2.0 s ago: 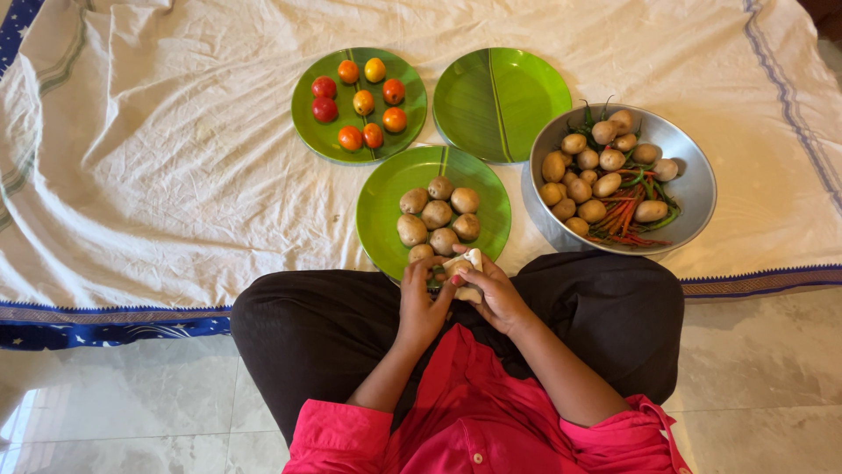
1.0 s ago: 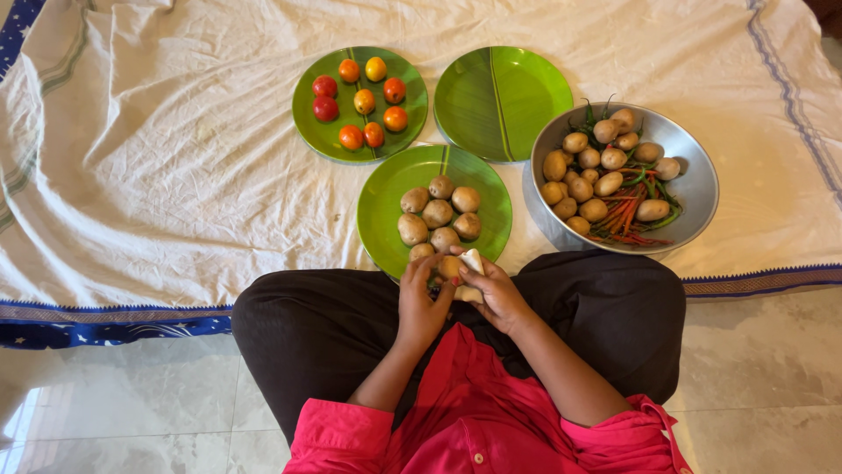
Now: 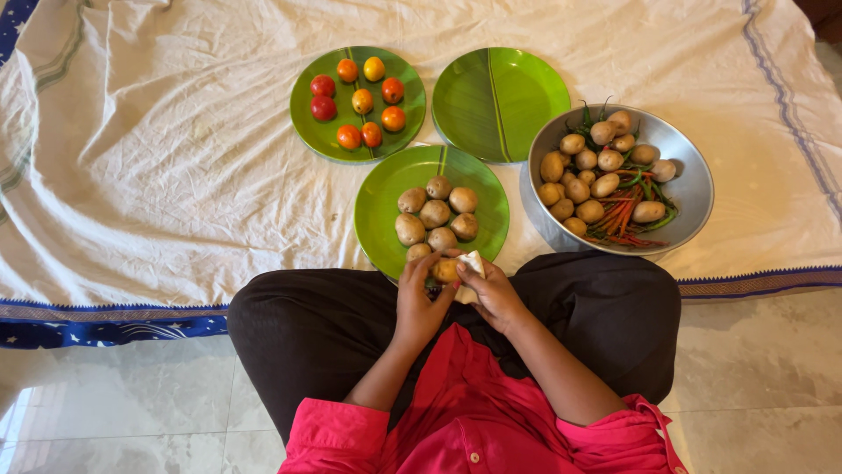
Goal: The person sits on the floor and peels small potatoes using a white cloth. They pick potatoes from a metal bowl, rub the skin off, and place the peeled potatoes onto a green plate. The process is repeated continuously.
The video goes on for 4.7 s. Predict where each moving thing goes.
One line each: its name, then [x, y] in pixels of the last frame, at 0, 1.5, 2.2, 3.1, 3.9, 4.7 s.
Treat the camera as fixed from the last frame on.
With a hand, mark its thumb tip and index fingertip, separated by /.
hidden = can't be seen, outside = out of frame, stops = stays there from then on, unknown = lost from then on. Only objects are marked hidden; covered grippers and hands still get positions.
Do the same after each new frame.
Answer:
white cloth: [470, 274] [467, 275] [463, 274] [482, 262] [473, 265] [497, 259]
small round potato: [446, 270] [446, 268] [445, 275] [467, 263] [456, 261] [457, 267]
left hand: [453, 285]/[438, 253] [452, 281]/[439, 251] [456, 290]/[450, 264] [439, 263]/[429, 243] [440, 269]/[427, 236] [461, 286]/[451, 254]
right hand: [459, 265]/[448, 253] [463, 264]/[447, 253] [452, 273]/[441, 256] [464, 271]/[471, 246] [459, 274]/[464, 249] [484, 265]/[490, 239]

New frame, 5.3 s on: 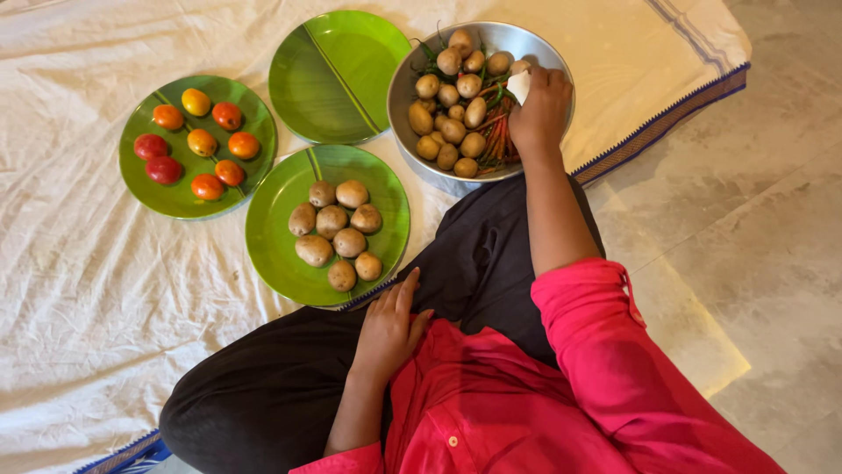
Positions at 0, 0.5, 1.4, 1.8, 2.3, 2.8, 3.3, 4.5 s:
white cloth: [520, 86] [502, 119] [413, 286] [421, 262] [416, 255] [408, 271] [404, 269] [403, 265]
oval potato: hidden hidden [395, 279] [392, 286] [417, 290] [416, 294] [401, 287] [397, 281]
left hand: [431, 312]/[413, 269] [427, 312]/[411, 271] [398, 300]/[373, 269] [404, 299]/[372, 281] [429, 312]/[394, 289] [426, 318]/[392, 288] [416, 310]/[380, 283] [406, 306]/[376, 275]
right hand: [520, 102]/[531, 71] [501, 133]/[515, 107] [391, 296]/[387, 267] [414, 282]/[424, 241] [418, 269]/[405, 252] [406, 275]/[390, 269] [397, 293]/[379, 269] [399, 277]/[392, 260]

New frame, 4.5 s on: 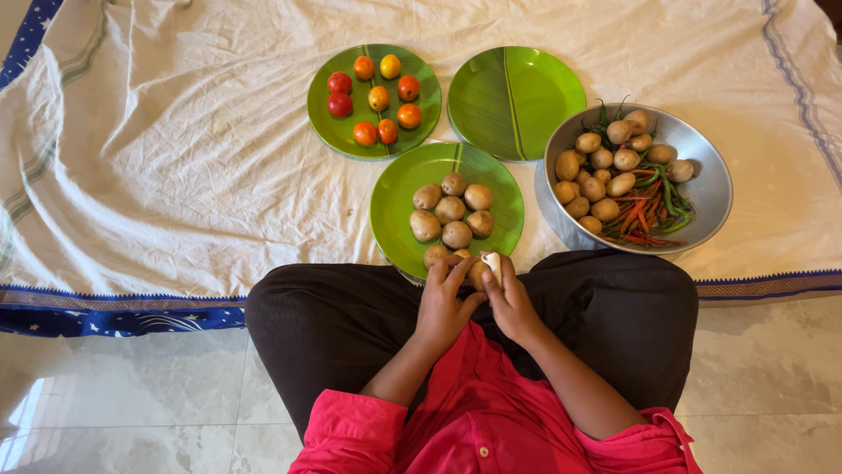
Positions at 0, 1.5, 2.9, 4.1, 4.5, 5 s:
oval potato: [480, 275] [483, 275] [483, 268] [478, 264] [474, 259] [465, 259]
left hand: [481, 297]/[474, 257] [486, 296]/[477, 257] [479, 285]/[474, 254] [476, 278]/[461, 252] [475, 276]/[458, 249] [468, 279]/[458, 240]
right hand: [485, 272]/[483, 256] [489, 269]/[476, 265] [501, 257]/[482, 268] [497, 260]/[472, 256] [492, 262]/[474, 251] [482, 268]/[470, 255]

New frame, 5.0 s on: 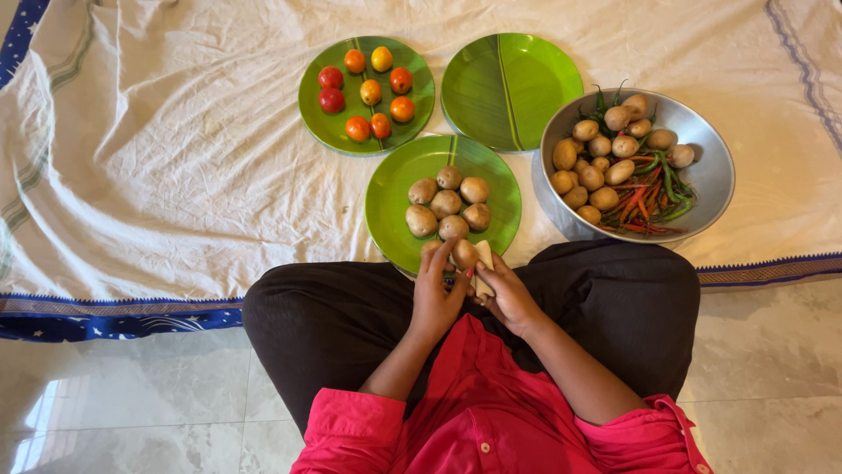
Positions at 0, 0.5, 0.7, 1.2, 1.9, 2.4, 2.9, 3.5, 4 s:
oval potato: [463, 254] [476, 264] [476, 262] [475, 259] [478, 267] [478, 261] [477, 260] [468, 260] [472, 269]
left hand: [466, 275]/[455, 235] [470, 283]/[468, 248] [472, 279]/[463, 249] [477, 275]/[462, 247] [480, 284]/[475, 254] [480, 280]/[465, 250] [479, 277]/[464, 250] [475, 276]/[458, 243] [477, 288]/[472, 252]
right hand: [481, 263]/[468, 250] [486, 258]/[471, 250] [493, 254]/[476, 248] [496, 252]/[474, 250] [486, 261]/[474, 246] [491, 257]/[473, 245] [497, 256]/[476, 250] [490, 256]/[475, 250] [484, 260]/[470, 249]

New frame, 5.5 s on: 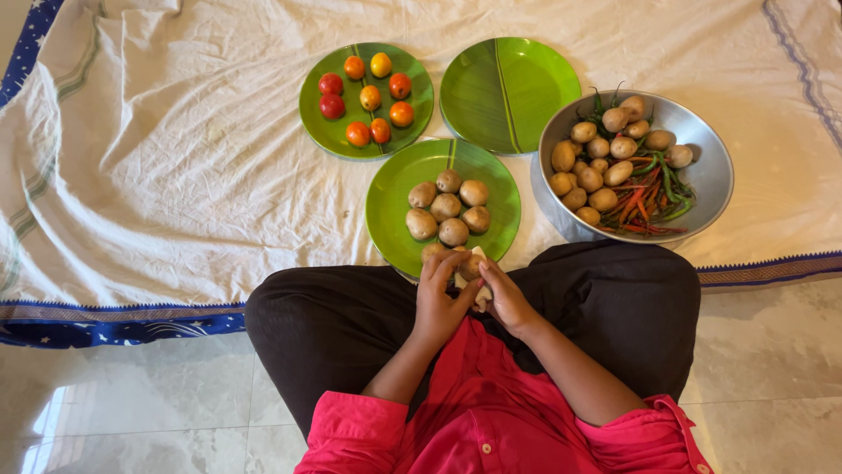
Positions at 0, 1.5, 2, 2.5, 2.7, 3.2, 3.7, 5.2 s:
white cloth: [478, 279] [483, 268] stops
left hand: [478, 282]/[467, 253] [470, 277]/[455, 240] [460, 285]/[464, 248] [469, 275]/[456, 247] [470, 278]/[462, 249] [472, 281]/[462, 246] [471, 271]/[455, 246] [475, 282]/[464, 251]

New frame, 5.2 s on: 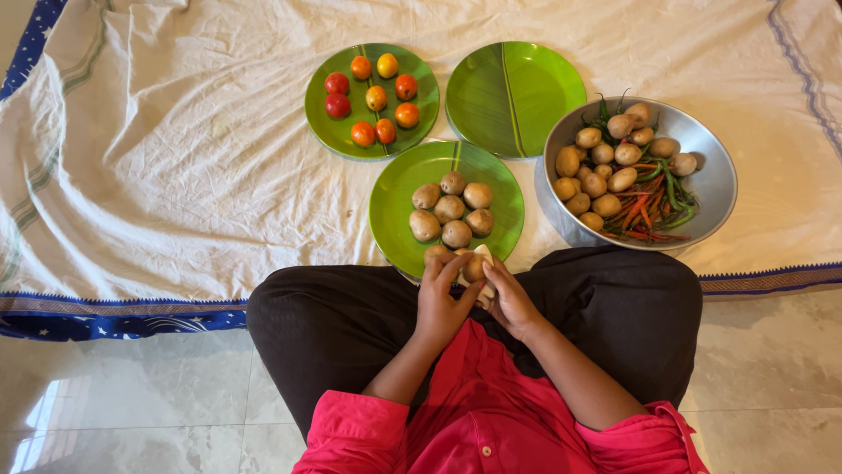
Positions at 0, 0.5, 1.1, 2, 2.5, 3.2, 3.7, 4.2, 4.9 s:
left hand: [479, 283]/[469, 252] [478, 280]/[464, 251] [479, 282]/[461, 253] [476, 281]/[461, 251] [473, 279]/[461, 251] [477, 285]/[467, 255] [481, 285]/[467, 256] [477, 288]/[470, 255] [472, 271]/[450, 249]

